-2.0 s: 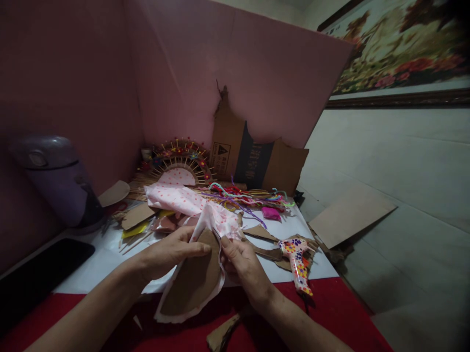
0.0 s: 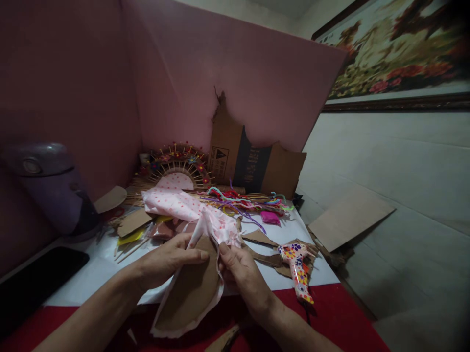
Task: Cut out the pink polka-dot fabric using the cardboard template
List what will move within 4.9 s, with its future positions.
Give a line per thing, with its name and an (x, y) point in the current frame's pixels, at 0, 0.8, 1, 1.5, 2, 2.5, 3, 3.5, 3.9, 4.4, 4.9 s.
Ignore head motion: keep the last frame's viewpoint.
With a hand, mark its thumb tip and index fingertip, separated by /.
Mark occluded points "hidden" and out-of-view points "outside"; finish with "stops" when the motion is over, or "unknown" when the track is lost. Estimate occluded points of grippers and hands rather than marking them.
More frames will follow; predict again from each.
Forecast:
left hand: (211, 258)/(211, 260) (204, 248)/(207, 247) (204, 248)/(208, 244) (205, 253)/(210, 248) (205, 256)/(212, 250) (205, 255)/(209, 251) (206, 257)/(211, 251) (206, 256)/(211, 251) (207, 256)/(211, 251) (206, 257)/(211, 253) (208, 260)/(211, 254)
right hand: (221, 243)/(221, 269) (225, 234)/(227, 262) (223, 236)/(228, 263) (227, 234)/(228, 264) (223, 238)/(229, 264) stops

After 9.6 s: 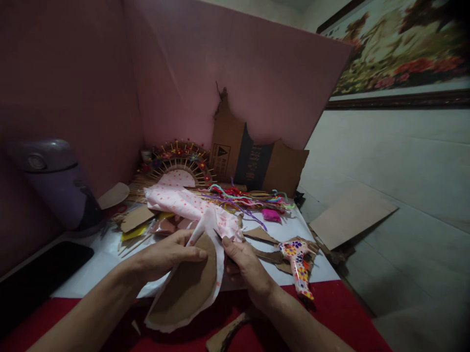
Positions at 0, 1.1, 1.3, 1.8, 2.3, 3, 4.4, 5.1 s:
semicircular cardboard template: (187, 283) (184, 283) (183, 283) (182, 286) (183, 286) (183, 287) (189, 287) (188, 294)
small black scissors: (222, 242) (220, 242) (219, 241) (219, 242) (219, 243) (219, 242) (218, 247) (215, 252)
left hand: (208, 255)/(211, 250) (206, 257)/(210, 250) (205, 256)/(207, 250) (206, 259)/(209, 252) (206, 259)/(211, 251) (207, 261)/(213, 253) (211, 263)/(219, 256) (211, 266)/(217, 264)
right hand: (222, 235)/(228, 262) (222, 238)/(229, 264) (220, 238)/(228, 264) (220, 239)/(230, 264) (220, 239)/(230, 264) (220, 239)/(229, 264) (219, 242)/(227, 268) (216, 249)/(224, 271)

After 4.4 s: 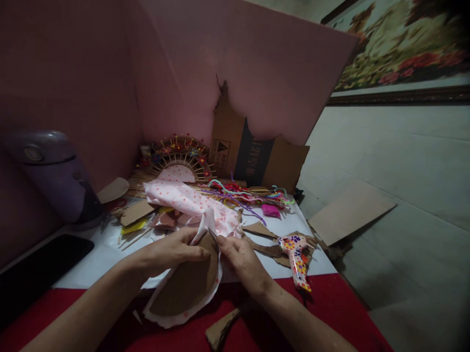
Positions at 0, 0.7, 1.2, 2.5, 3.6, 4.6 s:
semicircular cardboard template: (188, 279) (187, 285) (186, 286) (187, 286) (185, 290) (186, 290)
small black scissors: (217, 241) (213, 245) (213, 245) (213, 246) (218, 252) (219, 251)
left hand: (210, 255)/(218, 249) (210, 258)/(215, 256) (209, 260)/(214, 257) (208, 262)/(215, 258) (207, 263)/(214, 261) (207, 264)/(214, 262)
right hand: (218, 235)/(225, 260) (215, 242)/(222, 264) (216, 241)/(222, 263) (214, 243)/(221, 265) (211, 248)/(217, 265) (211, 248)/(218, 265)

